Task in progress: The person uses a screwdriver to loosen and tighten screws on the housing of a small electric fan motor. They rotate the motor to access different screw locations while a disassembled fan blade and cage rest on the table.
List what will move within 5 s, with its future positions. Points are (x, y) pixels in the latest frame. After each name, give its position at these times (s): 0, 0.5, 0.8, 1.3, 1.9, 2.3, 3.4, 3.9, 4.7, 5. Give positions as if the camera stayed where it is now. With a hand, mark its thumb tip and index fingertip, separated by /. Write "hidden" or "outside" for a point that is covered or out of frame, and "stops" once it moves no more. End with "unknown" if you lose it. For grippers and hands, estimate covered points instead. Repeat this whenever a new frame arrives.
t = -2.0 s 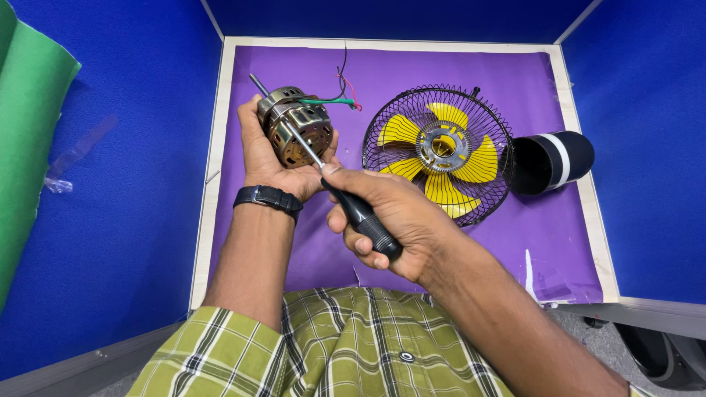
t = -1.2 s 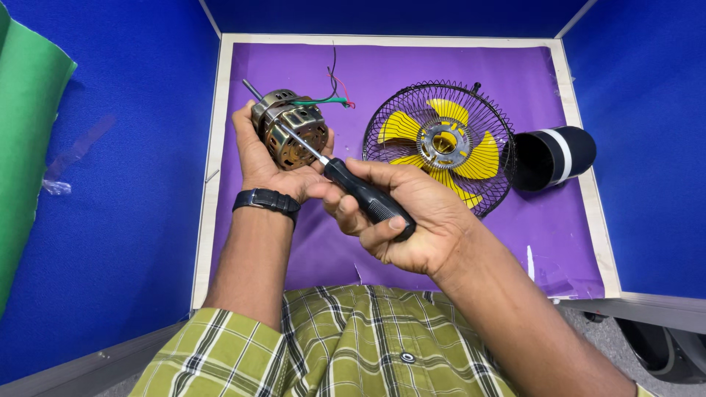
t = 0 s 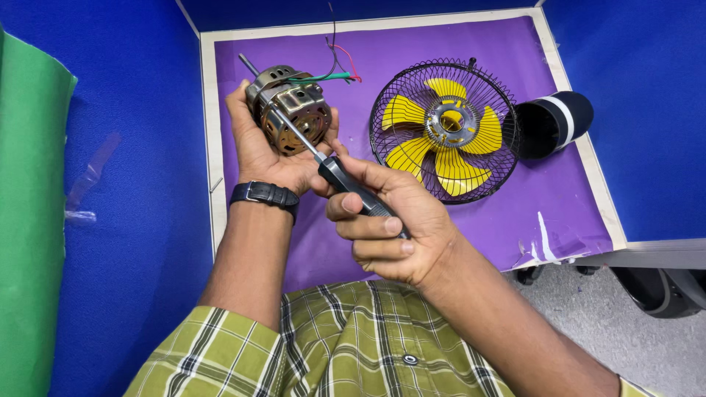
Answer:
metal fan motor with wires: (288, 109) (301, 108) (301, 120) (312, 136) (314, 148) (302, 146) (311, 130) (313, 126) stops
black-handled screwdriver: (340, 179) (353, 171) (356, 186) (381, 192) (382, 182) (379, 192) (400, 183) (390, 185) (392, 194) (380, 194)
left hand: (237, 83)/(294, 86) (246, 73)/(305, 80) (251, 88)/(307, 94) (263, 109)/(313, 110) (267, 127)/(316, 125) (251, 132)/(301, 121) (258, 110)/(306, 104) (262, 102)/(319, 98) (255, 108)/(303, 100) (259, 103)/(313, 99)
right hand: (349, 154)/(321, 182) (329, 168)/(358, 183) (341, 168)/(341, 203) (382, 174)/(368, 186) (368, 187)/(390, 195) (392, 169)/(374, 195) (410, 160)/(396, 186) (379, 198)/(401, 192) (386, 164)/(386, 189) (361, 205)/(351, 190)

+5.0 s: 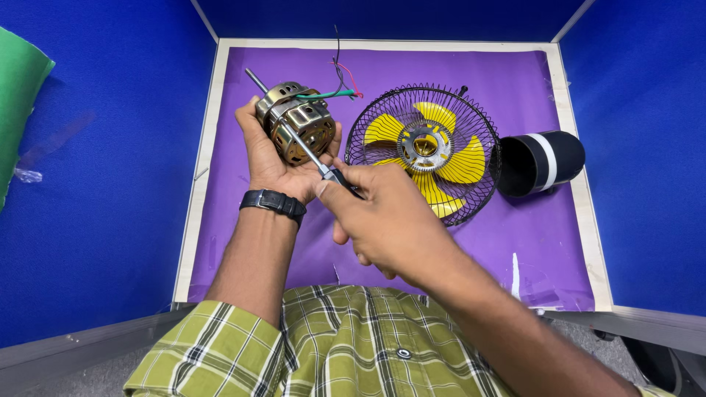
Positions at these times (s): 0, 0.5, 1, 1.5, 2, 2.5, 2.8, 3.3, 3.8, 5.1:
metal fan motor with wires: (296, 121) (293, 125) (291, 123) (289, 124) (284, 114) (287, 115) (285, 120) (274, 111) (290, 117) (313, 135)
black-handled screwdriver: (342, 185) (344, 184) (338, 194) (344, 184) (342, 182) (346, 182) (346, 180) (347, 195) (352, 131) (327, 109)
left hand: (247, 96)/(301, 98) (243, 100)/(292, 99) (241, 98)/(301, 100) (238, 94)/(288, 91) (226, 89)/(286, 85) (231, 91)/(290, 88) (227, 97)/(293, 95) (210, 95)/(288, 90) (234, 90)/(302, 92) (285, 91)/(323, 124)
right hand: (320, 192)/(317, 180) (343, 158)/(323, 192) (337, 176)/(328, 200) (331, 208)/(357, 224) (350, 158)/(332, 183) (326, 202)/(345, 171) (339, 195)/(362, 173) (336, 216)/(362, 215) (332, 153)/(333, 141) (325, 134)/(333, 102)

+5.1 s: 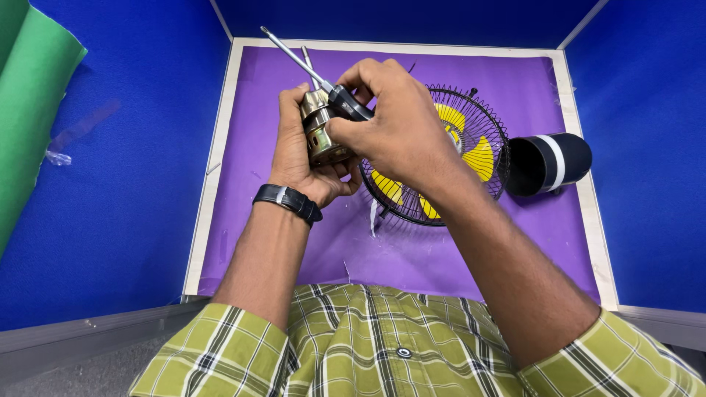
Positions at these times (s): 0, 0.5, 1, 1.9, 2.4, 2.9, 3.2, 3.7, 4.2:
metal fan motor with wires: (325, 127) (306, 124) (306, 125) (304, 122) (307, 117) (306, 119) (310, 117) (317, 108) (316, 111)
black-handled screwdriver: (341, 100) (365, 170) (364, 178) (361, 182) (360, 180) (359, 179) (361, 178) (367, 182) (367, 175)
left hand: (300, 83)/(336, 116) (259, 90)/(320, 102) (260, 93)/(321, 104) (257, 92)/(319, 101) (255, 89)/(320, 96) (254, 99)/(315, 102) (262, 92)/(319, 100) (262, 80)/(323, 85) (265, 84)/(325, 94)
right hand: (337, 125)/(346, 94) (368, 187)/(368, 176) (362, 194)/(379, 204) (359, 182)/(381, 218) (348, 187)/(359, 185) (351, 182)/(350, 198) (356, 180)/(354, 202) (368, 151)/(373, 180) (358, 166)/(357, 197)

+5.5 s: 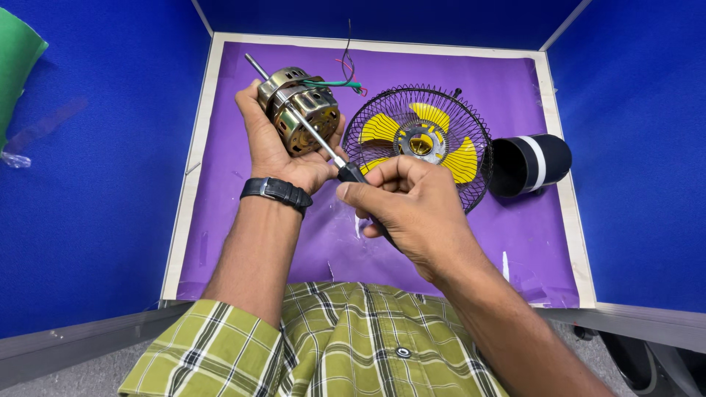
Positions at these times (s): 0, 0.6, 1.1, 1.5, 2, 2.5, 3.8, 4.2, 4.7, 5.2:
metal fan motor with wires: (298, 110) (296, 111) (315, 115) (305, 117) (299, 118) (295, 114) (286, 105) (279, 109) (282, 108) (282, 117)
black-handled screwdriver: (354, 179) (355, 173) (359, 193) (359, 191) (355, 191) (349, 186) (336, 165) (328, 161) (335, 151) (335, 164)
left hand: (241, 83)/(310, 93) (241, 87)/(307, 96) (267, 78)/(316, 89) (251, 82)/(316, 90) (244, 89)/(306, 98) (241, 86)/(308, 95) (237, 69)/(295, 87) (231, 74)/(289, 93) (239, 75)/(293, 93) (233, 88)/(289, 101)
right hand: (344, 186)/(359, 188) (345, 183)/(360, 189) (368, 155)/(330, 200) (356, 200)/(361, 180) (365, 157)/(343, 191) (356, 175)/(345, 202) (324, 188)/(355, 169) (335, 161)/(325, 186) (336, 170)/(347, 177) (328, 183)/(359, 168)

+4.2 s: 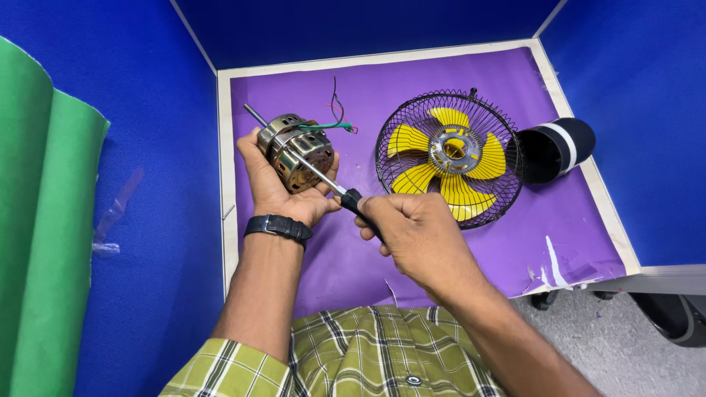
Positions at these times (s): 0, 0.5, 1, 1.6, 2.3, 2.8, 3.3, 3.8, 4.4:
metal fan motor with wires: (296, 152) (298, 151) (301, 160) (300, 183) (299, 171) (304, 163) (311, 161) (317, 163) (331, 160)
black-handled screwdriver: (357, 205) (364, 195) (367, 210) (371, 239) (378, 221) (378, 214) (391, 206) (398, 200) (412, 202)
left hand: (245, 129)/(302, 133) (253, 129)/(306, 133) (250, 144)/(304, 142) (249, 166)/(301, 163) (234, 149)/(290, 141) (256, 144)/(307, 146) (267, 135)/(320, 141) (274, 138)/(325, 142) (289, 131)/(339, 138)
right hand: (366, 206)/(357, 228) (369, 215)/(379, 217) (364, 232)/(390, 209) (366, 211)/(361, 246) (373, 229)/(385, 236) (380, 210)/(388, 241) (392, 221)/(408, 236) (404, 222)/(415, 216) (414, 219)/(424, 223)

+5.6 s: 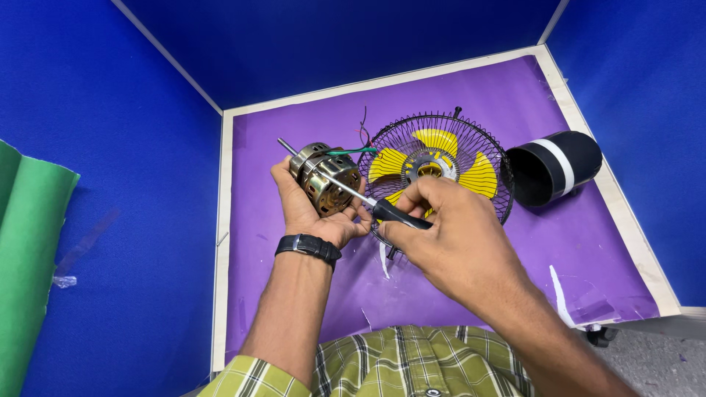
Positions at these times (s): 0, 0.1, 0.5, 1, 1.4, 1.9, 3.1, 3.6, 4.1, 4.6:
metal fan motor with wires: (324, 178) (326, 178) (332, 182) (327, 183) (325, 184) (316, 189) (317, 189) (328, 186) (331, 185) (340, 188)
black-handled screwdriver: (385, 211) (384, 213) (387, 217) (385, 222) (383, 220) (376, 217) (376, 215) (385, 219) (387, 225) (393, 233)
left hand: (285, 156)/(334, 163) (285, 157)/(337, 163) (293, 158)/(342, 168) (289, 159)/(336, 166) (285, 162)/(335, 168) (276, 169)/(324, 174) (276, 171)/(326, 176) (286, 164)/(337, 171) (289, 164)/(341, 172) (300, 159)/(345, 167)
right hand: (388, 230)/(404, 223) (394, 224)/(412, 248) (385, 236)/(411, 226) (383, 234)/(400, 233) (390, 231)/(413, 263) (386, 233)/(403, 248) (385, 234)/(398, 244) (393, 240)/(406, 224) (372, 253)/(402, 204) (389, 235)/(394, 253)

